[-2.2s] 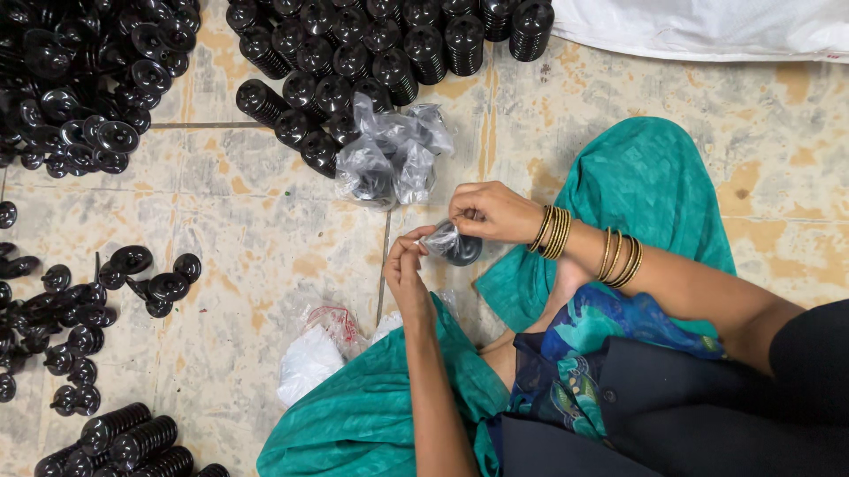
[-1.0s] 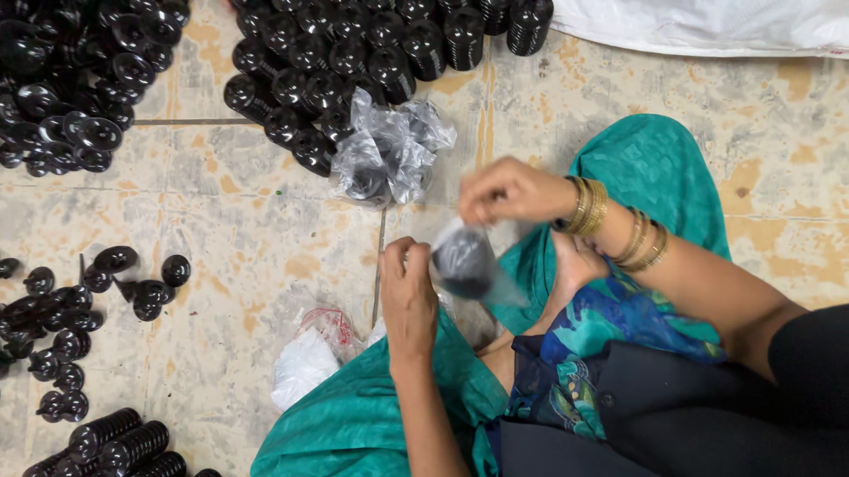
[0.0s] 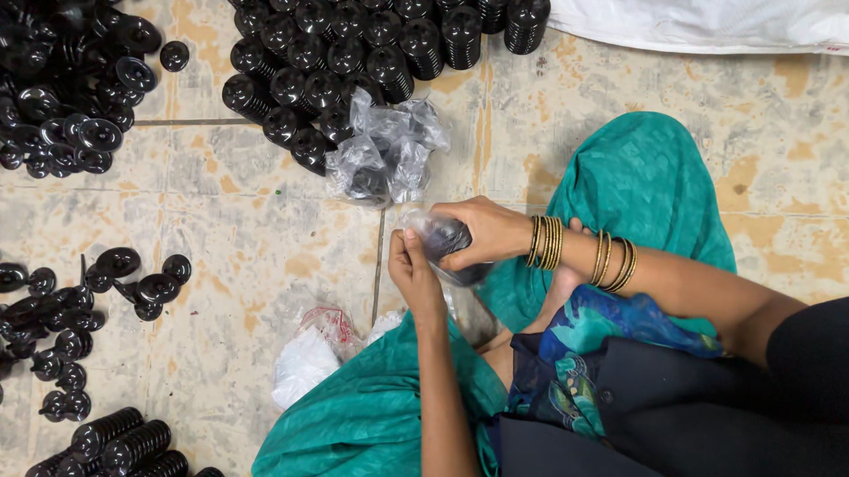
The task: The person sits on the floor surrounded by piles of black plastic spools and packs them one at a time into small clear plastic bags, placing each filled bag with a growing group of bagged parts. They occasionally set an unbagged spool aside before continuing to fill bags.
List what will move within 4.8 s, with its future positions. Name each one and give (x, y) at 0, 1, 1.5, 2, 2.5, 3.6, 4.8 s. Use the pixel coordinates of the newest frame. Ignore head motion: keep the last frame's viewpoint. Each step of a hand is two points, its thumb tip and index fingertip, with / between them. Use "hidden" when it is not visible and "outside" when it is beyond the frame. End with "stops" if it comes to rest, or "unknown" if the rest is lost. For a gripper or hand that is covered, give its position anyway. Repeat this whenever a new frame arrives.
clear plastic bag of stacked black spools: (450, 244) (416, 229) (432, 232) (465, 259) (463, 257) (453, 246) (447, 245)
left hand: (407, 230)/(422, 246) (402, 243)/(412, 242) (428, 242)/(430, 243) (440, 249)/(452, 252) (443, 253)/(446, 254) (438, 241)/(433, 242) (434, 239)/(436, 241)
right hand: (447, 267)/(433, 226) (460, 255)/(459, 251) (453, 252)/(434, 249) (442, 238)/(441, 232) (451, 254)/(436, 235) (441, 233)/(436, 223) (447, 239)/(443, 233)

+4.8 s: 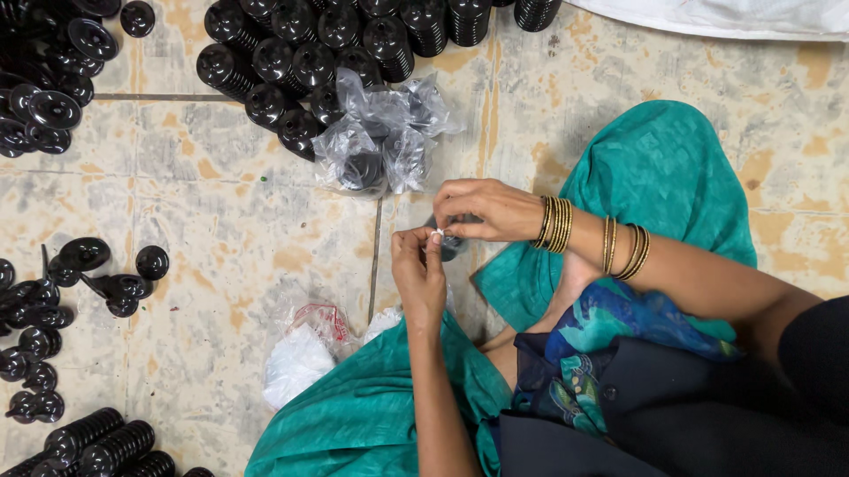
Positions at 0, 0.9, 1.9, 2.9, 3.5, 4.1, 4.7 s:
left hand: (434, 234)/(436, 235) (414, 235)/(416, 229) (434, 235)/(429, 232) (443, 242)/(440, 239) (432, 236)/(425, 245) (427, 233)/(423, 243) (413, 238)/(410, 239)
right hand: (450, 234)/(445, 228) (443, 227)/(447, 224) (446, 231)/(443, 226) (451, 242)/(444, 234) (451, 243)/(444, 228) (452, 244)/(451, 228) (457, 241)/(463, 235)

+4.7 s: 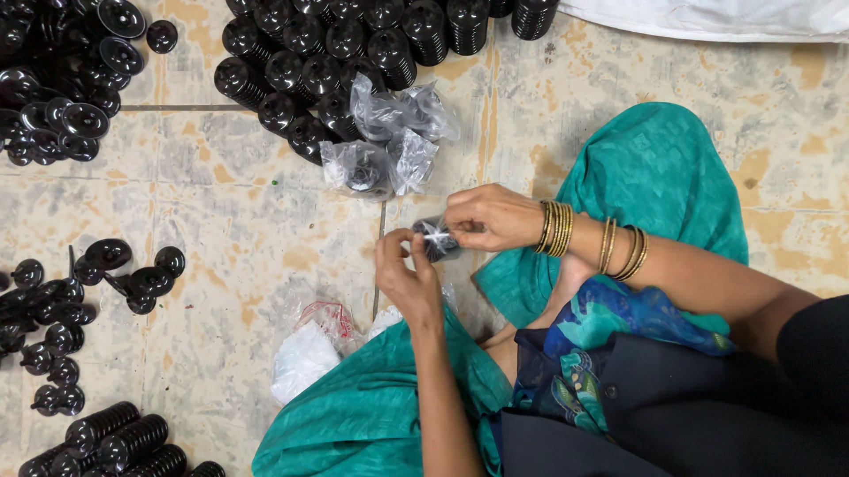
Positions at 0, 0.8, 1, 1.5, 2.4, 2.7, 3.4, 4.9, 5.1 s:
clear plastic bag of stacked black spools: (436, 238) (462, 250) (459, 252) (461, 250) (460, 254) (458, 254) (452, 250) (453, 245) (448, 241)
left hand: (416, 237)/(412, 238) (441, 244)/(437, 244) (442, 242)/(437, 245) (438, 245)/(433, 249) (438, 246)/(432, 252) (436, 246)/(431, 251) (433, 242)/(428, 249) (438, 239)/(434, 242) (433, 242)/(428, 244)
right hand: (458, 240)/(464, 234) (444, 237)/(444, 231) (444, 236)/(442, 230) (452, 241)/(435, 228) (443, 240)/(443, 233) (442, 239)/(440, 228) (447, 249)/(440, 242) (451, 237)/(453, 229) (458, 231)/(461, 223)

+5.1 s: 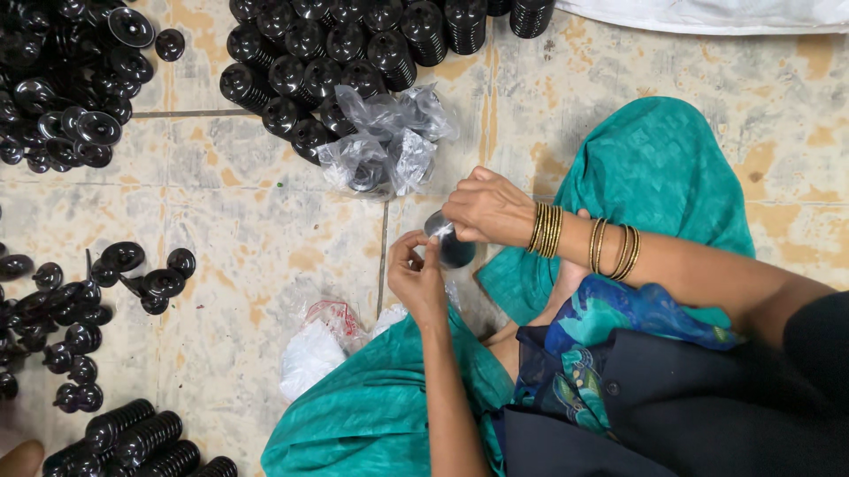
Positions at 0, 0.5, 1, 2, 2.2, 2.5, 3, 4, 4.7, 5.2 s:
clear plastic bag of stacked black spools: (451, 240) (463, 204) hidden hidden hidden hidden hidden hidden hidden hidden
clear plastic bag of stacked black spools: (411, 159) (411, 159) (411, 159) (431, 192) (430, 211) (430, 216) (451, 225) (436, 261) stops
left hand: (436, 241)/(430, 242) (415, 254)/(400, 247) (410, 246)/(405, 241) (420, 222)/(423, 207) (410, 221)/(406, 203) (429, 221)/(412, 203) (414, 233)/(410, 225) (390, 239)/(386, 238) stops
right hand: (461, 229)/(463, 222) (478, 189)/(471, 175) outside (446, 205)/(431, 165) (452, 237)/(432, 190) (446, 234)/(411, 185) (448, 225)/(426, 199) (435, 233)/(428, 232) (437, 265)/(432, 251) (428, 226)/(426, 239)

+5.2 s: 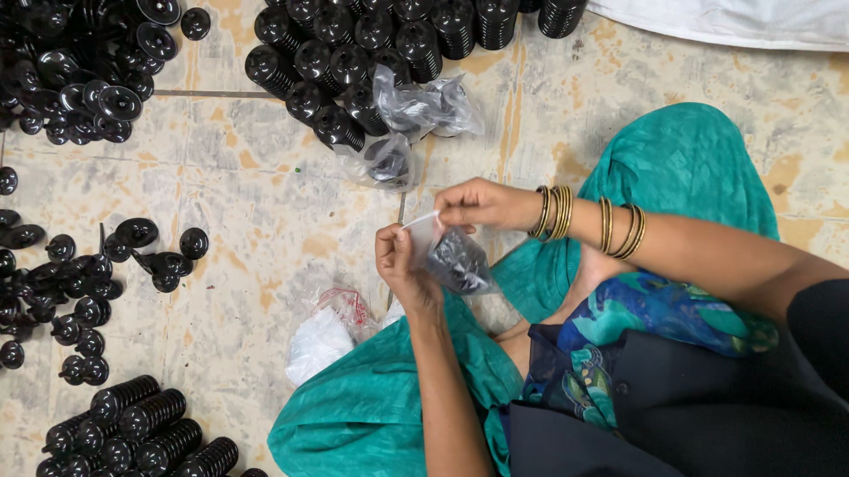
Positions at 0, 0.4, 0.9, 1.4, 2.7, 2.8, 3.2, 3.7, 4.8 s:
clear plastic bag of stacked black spools: (455, 258) (459, 238) (444, 222) (442, 221) (449, 219) (451, 221) (443, 220) (448, 187) (435, 214)
left hand: (399, 232)/(401, 233) (429, 238)/(426, 240) (426, 246)/(425, 232) (424, 240)/(410, 212) (425, 230)/(449, 216) (427, 230)/(453, 215) (409, 231)/(453, 223) (429, 233)/(426, 232) (456, 231)/(415, 235)
right hand: (445, 220)/(441, 233) (462, 231)/(462, 225) (458, 205)/(450, 204) (458, 215)/(432, 199) (452, 234)/(443, 203) (456, 237)/(450, 202) (440, 226)/(440, 193) (448, 185)/(437, 157) (449, 223)/(433, 209)

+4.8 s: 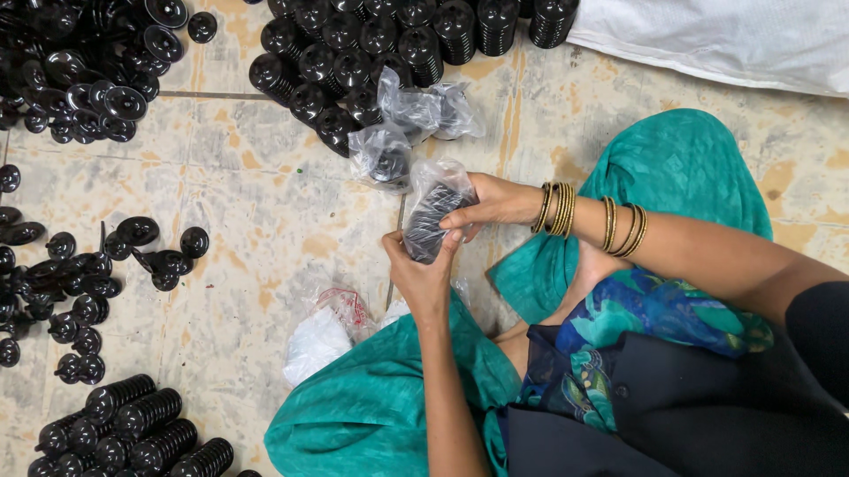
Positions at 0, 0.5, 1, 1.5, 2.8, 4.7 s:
clear plastic bag of stacked black spools: (435, 215) (444, 214) (450, 230) (458, 217) (474, 232) (423, 240)
left hand: (456, 230)/(414, 236) (408, 234)/(452, 241) (413, 224)/(453, 243) (422, 222)/(462, 223) (427, 224)/(426, 221) (390, 240)/(384, 233)
right hand: (449, 223)/(432, 210) (453, 235)/(425, 186) (467, 258)/(431, 211) (467, 242)/(441, 203) (458, 220)/(449, 208) (431, 204)/(422, 199)

